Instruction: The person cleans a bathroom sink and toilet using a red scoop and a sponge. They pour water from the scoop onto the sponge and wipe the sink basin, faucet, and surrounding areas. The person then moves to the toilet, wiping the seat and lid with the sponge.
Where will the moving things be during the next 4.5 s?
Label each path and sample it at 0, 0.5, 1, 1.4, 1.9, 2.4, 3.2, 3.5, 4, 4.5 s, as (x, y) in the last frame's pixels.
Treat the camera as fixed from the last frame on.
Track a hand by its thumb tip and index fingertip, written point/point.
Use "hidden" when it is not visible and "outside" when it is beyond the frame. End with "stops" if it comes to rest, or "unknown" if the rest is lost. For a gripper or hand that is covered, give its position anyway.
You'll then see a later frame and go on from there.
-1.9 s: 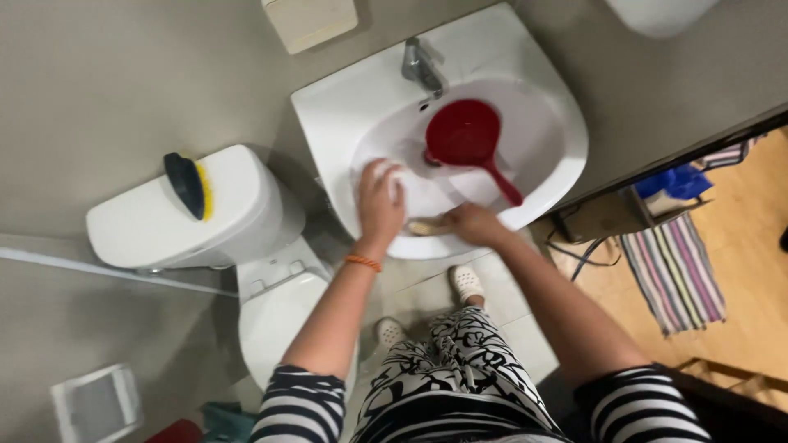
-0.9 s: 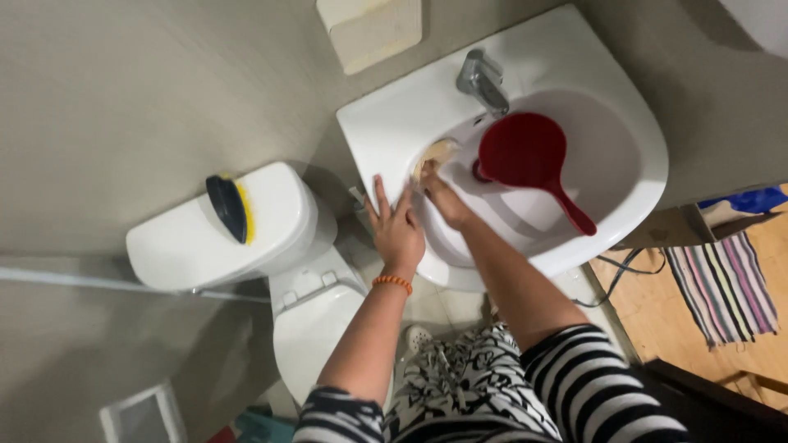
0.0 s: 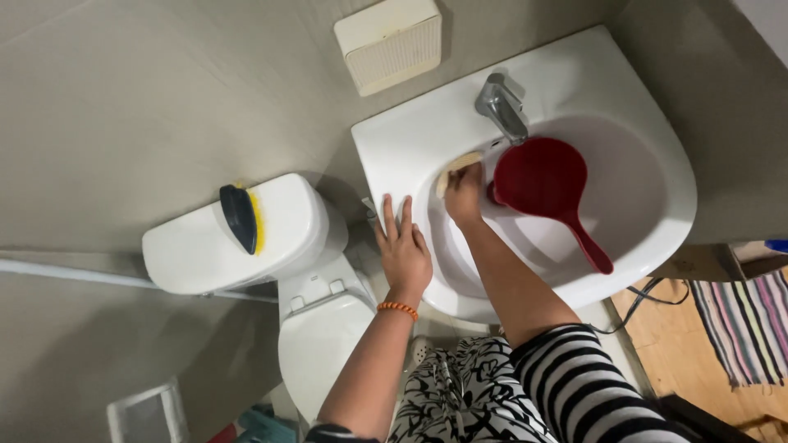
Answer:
beige sponge cloth: (457, 169) (460, 179) (458, 260) (483, 254) (466, 203) (458, 221) (458, 164) (486, 159) (451, 163) (479, 168)
left hand: (415, 227)/(409, 198) (415, 224)/(409, 195) (416, 229)/(408, 200) (424, 253)/(412, 218) (426, 251)/(428, 235) (427, 242)/(419, 224) (424, 233)/(403, 210) (424, 231)/(408, 210) (434, 242)/(418, 213) (430, 241)/(414, 219)
right hand: (453, 175)/(459, 165) (461, 197)/(467, 188) (456, 272)/(457, 254) (499, 263)/(500, 260) (468, 242)/(463, 208) (475, 247)/(455, 233) (434, 180)/(465, 157) (441, 171)/(456, 146) (426, 183)/(445, 159) (462, 193)/(468, 170)

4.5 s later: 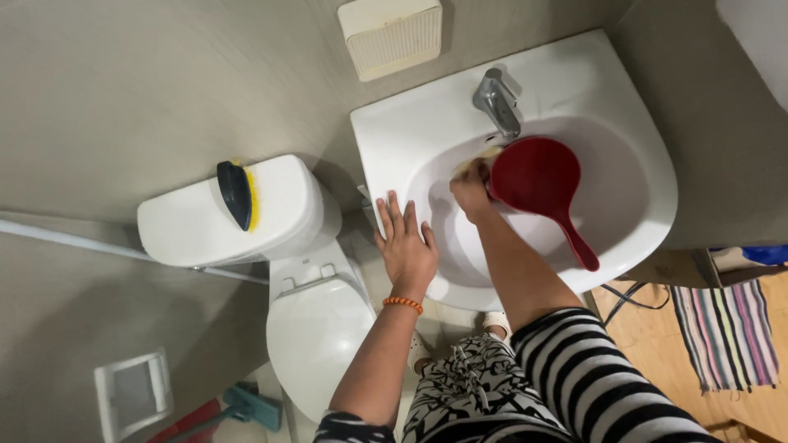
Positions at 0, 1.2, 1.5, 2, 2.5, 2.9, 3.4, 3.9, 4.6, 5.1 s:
beige sponge cloth: (478, 161) (421, 303) (378, 258) (392, 250) (378, 222) (366, 177) (362, 123) (358, 115) (367, 184) (377, 239)
left hand: (424, 226)/(409, 204) (384, 271)/(393, 257) (374, 294)/(351, 277) (421, 261)/(387, 245) (402, 242)/(380, 221) (394, 199)/(368, 179) (370, 150)/(385, 137) (378, 142)/(394, 157) (394, 205)/(376, 185) (402, 249)/(372, 236)
right hand: (459, 185)/(467, 163) (444, 323)/(436, 318) (396, 286)/(385, 277) (415, 270)/(403, 255) (374, 269)/(362, 233) (357, 213)/(352, 184) (344, 151)/(340, 127) (344, 144)/(339, 117) (347, 219)/(351, 191) (375, 273)/(371, 251)

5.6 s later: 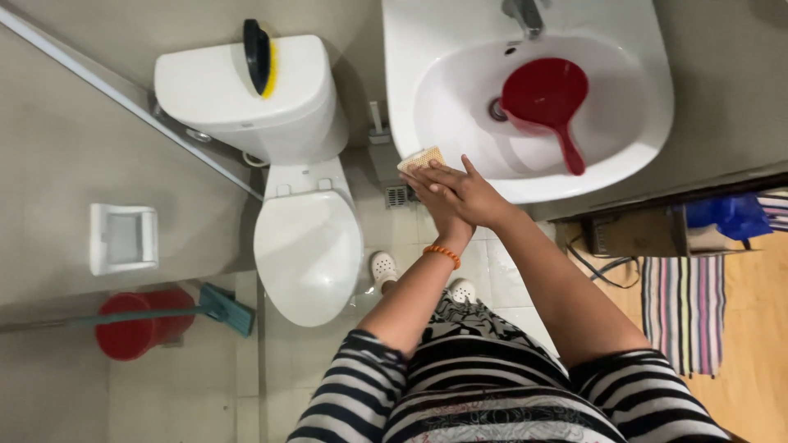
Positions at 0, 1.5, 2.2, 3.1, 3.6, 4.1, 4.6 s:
beige sponge cloth: (421, 160) hidden hidden (569, 172) (589, 161) (606, 152) (628, 120)
left hand: (462, 174)/(411, 165) (529, 186)/(527, 169) (546, 172)/(553, 146) (540, 156)/(548, 153) (559, 141)/(556, 146) (570, 107)/(575, 112) (545, 141)/(531, 150)
right hand: (434, 192)/(416, 172) (550, 194)/(543, 169) (557, 191)/(563, 160) (555, 162)/(586, 185) (570, 152)/(609, 170) (586, 148)/(632, 159) (606, 130)/(666, 115)

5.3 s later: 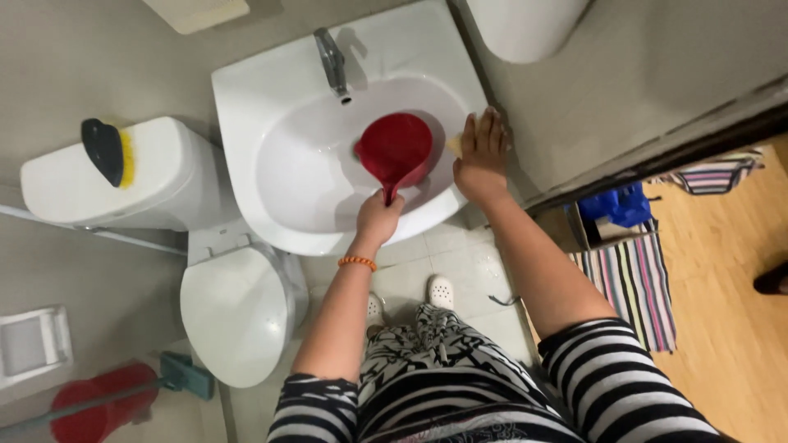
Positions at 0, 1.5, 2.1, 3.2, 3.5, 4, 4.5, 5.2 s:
red plastic scoop: (395, 153) (370, 191) (350, 217) (218, 220) (240, 216) (304, 209) (243, 219) (234, 208)
beige sponge cloth: (458, 144) (437, 206) (420, 220) (284, 252) (320, 223) (355, 213) (387, 203) (433, 167)
left hand: (400, 196)/(396, 200) (348, 253)/(338, 228) (319, 276)/(316, 251) (230, 285)/(208, 268) (247, 280)/(229, 264) (286, 282)/(275, 255) (269, 279)/(250, 265) (266, 269)/(244, 257)
right hand: (459, 156)/(473, 111) (411, 207)/(468, 203) (395, 216)/(450, 227) (273, 246)/(291, 229) (320, 231)/(337, 230) (320, 236)/(326, 220) (378, 206)/(388, 206) (429, 183)/(439, 147)

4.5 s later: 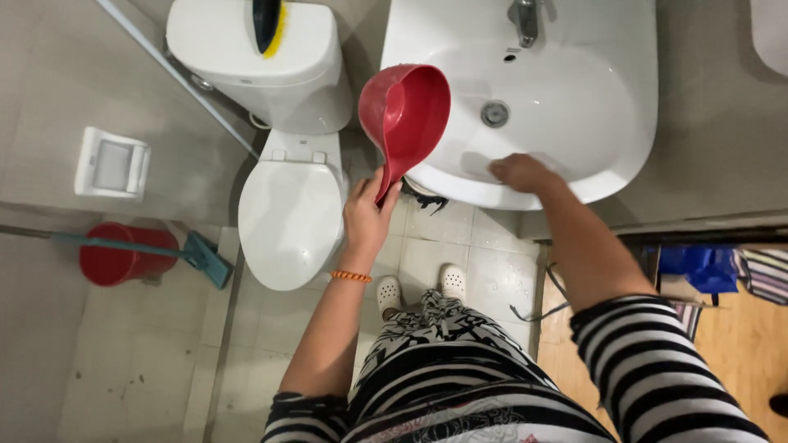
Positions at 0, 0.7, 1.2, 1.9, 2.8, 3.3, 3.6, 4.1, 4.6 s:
red plastic scoop: (404, 117) (398, 104) (398, 94) (436, 108) (334, 146) (258, 211) (213, 246) (161, 298) (149, 331)
beige sponge cloth: (497, 169) (553, 153) (437, 152) (485, 172) (412, 159) (355, 198) (345, 200) (335, 187) (296, 199)
left hand: (397, 185)/(384, 165) (398, 175)/(382, 155) (401, 168)/(385, 146) (433, 173)/(419, 167) (365, 208)/(357, 207) (288, 249)/(299, 258) (243, 279)/(258, 286) (195, 322)/(214, 326) (187, 338)/(209, 339)
right hand: (490, 168)/(494, 173) (543, 167)/(567, 137) (435, 155)/(436, 152) (485, 171)/(492, 171) (410, 148)/(396, 156) (350, 190)/(351, 199) (338, 190)/(336, 201) (314, 184)/(310, 186) (282, 193)/(284, 195)

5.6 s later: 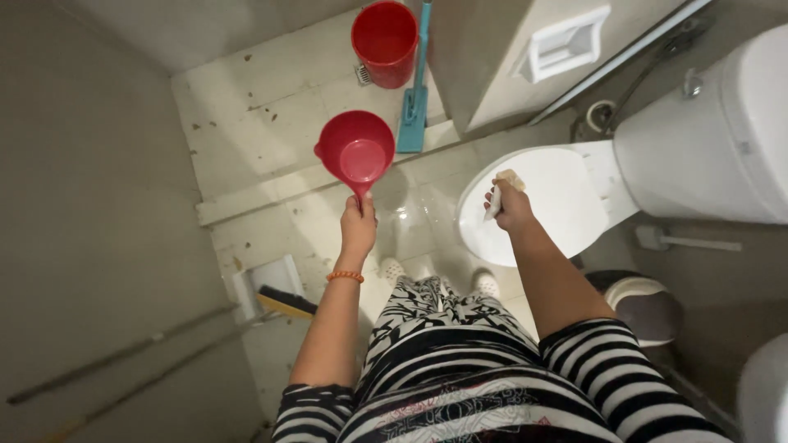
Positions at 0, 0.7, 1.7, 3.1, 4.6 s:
red plastic scoop: (356, 151) (351, 99) (321, 46) (362, 24) (370, 13)
beige sponge cloth: (505, 186) (451, 142) (373, 114) (385, 72) (369, 54)
left hand: (369, 192)/(368, 208) (355, 140)/(356, 153) (307, 81)/(307, 91) (352, 49)/(346, 69) (356, 37)/(352, 35)
right hand: (497, 184)/(494, 182) (445, 138)/(442, 137) (369, 106)/(365, 111) (378, 67)/(375, 71) (365, 49)/(363, 51)

